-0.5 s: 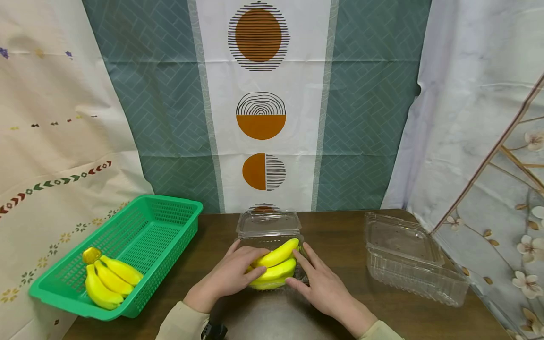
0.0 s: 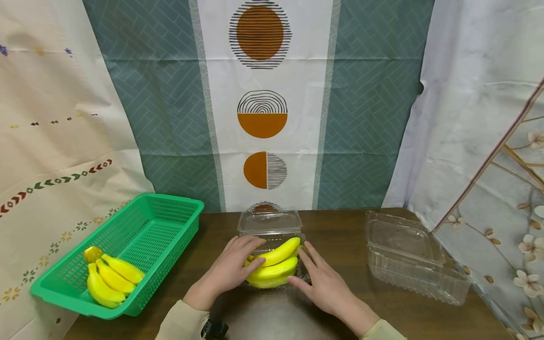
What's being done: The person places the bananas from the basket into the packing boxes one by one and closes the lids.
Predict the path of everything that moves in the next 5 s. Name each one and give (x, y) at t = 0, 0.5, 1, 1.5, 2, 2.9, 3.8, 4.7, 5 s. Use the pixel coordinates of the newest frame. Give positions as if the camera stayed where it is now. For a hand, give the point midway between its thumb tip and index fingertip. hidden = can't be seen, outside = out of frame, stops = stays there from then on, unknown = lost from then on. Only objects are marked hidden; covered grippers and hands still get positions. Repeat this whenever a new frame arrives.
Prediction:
left hand: (262, 252) (248, 245) (240, 239) (238, 234) (241, 234) unknown
right hand: (291, 263) (292, 265) (296, 254) (297, 239) (297, 235) (295, 233) (296, 231) (302, 223) (302, 222)

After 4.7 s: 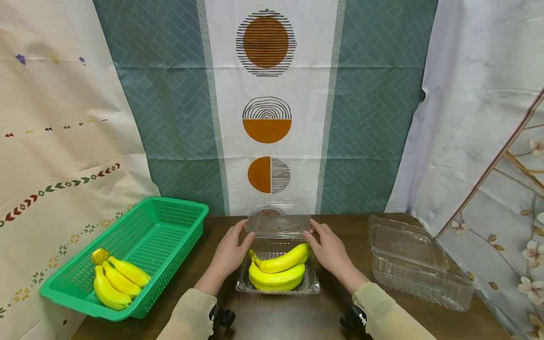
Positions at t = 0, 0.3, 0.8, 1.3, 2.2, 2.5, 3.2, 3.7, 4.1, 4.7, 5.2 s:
left hand: (248, 228) (248, 226) (247, 223) (245, 221) (243, 227) (242, 230) (238, 232) (235, 237) (235, 240) (238, 243) (242, 245)
right hand: (306, 227) (306, 226) (308, 222) (308, 222) (309, 227) (309, 229) (312, 233) (313, 238) (317, 239) (315, 242) (311, 245)

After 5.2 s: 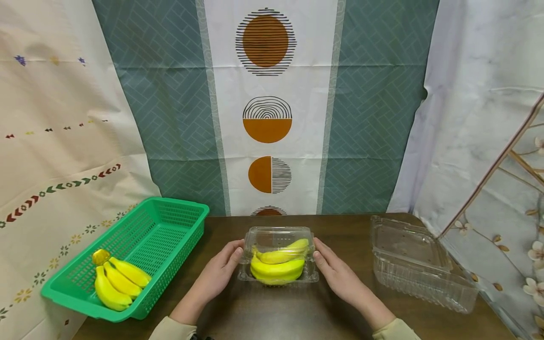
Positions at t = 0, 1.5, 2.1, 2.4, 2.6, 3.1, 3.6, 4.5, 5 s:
bunch of yellow bananas: (279, 263) (279, 263) (279, 263) (279, 263) (279, 263) (279, 263) (277, 260) (281, 249) (281, 249)
clear plastic clamshell box: (279, 256) (280, 255) (281, 256) (281, 256) (280, 255) (280, 256) (280, 252) (281, 244) (281, 245)
left hand: (242, 245) (247, 257) (246, 260) (245, 261) (245, 261) (244, 261) (244, 259) (245, 249) (246, 252)
right hand: (311, 246) (310, 254) (311, 258) (311, 258) (312, 258) (313, 256) (312, 253) (314, 245) (314, 247)

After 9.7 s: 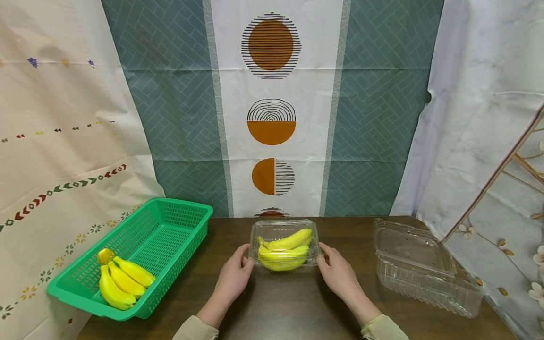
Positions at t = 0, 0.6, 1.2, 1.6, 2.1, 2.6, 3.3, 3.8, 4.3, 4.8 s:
bunch of yellow bananas: (284, 251) (284, 251) (284, 251) (284, 251) (284, 251) (284, 251) (283, 251) (281, 249) (275, 247) (268, 245)
clear plastic clamshell box: (284, 246) (284, 246) (284, 246) (284, 246) (284, 246) (284, 246) (283, 245) (281, 244) (275, 242) (268, 240)
left hand: (248, 253) (247, 250) (251, 248) (256, 249) (263, 252) (266, 255) stops
right hand: (318, 249) (316, 246) (311, 247) (307, 249) (302, 252) (298, 257) (297, 258) (294, 257) (287, 255) (279, 253)

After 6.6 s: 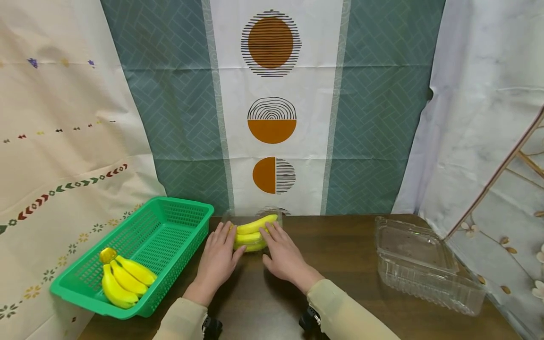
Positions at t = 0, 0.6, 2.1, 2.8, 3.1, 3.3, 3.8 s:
clear plastic clamshell box: (252, 230) (247, 227) (244, 226) stops
left hand: (237, 238) (233, 234) (232, 232) (240, 237) (246, 239) (253, 241) (260, 244)
right hand: (259, 242) (255, 239) (255, 239) (264, 249) (273, 254) (281, 256) (297, 258)

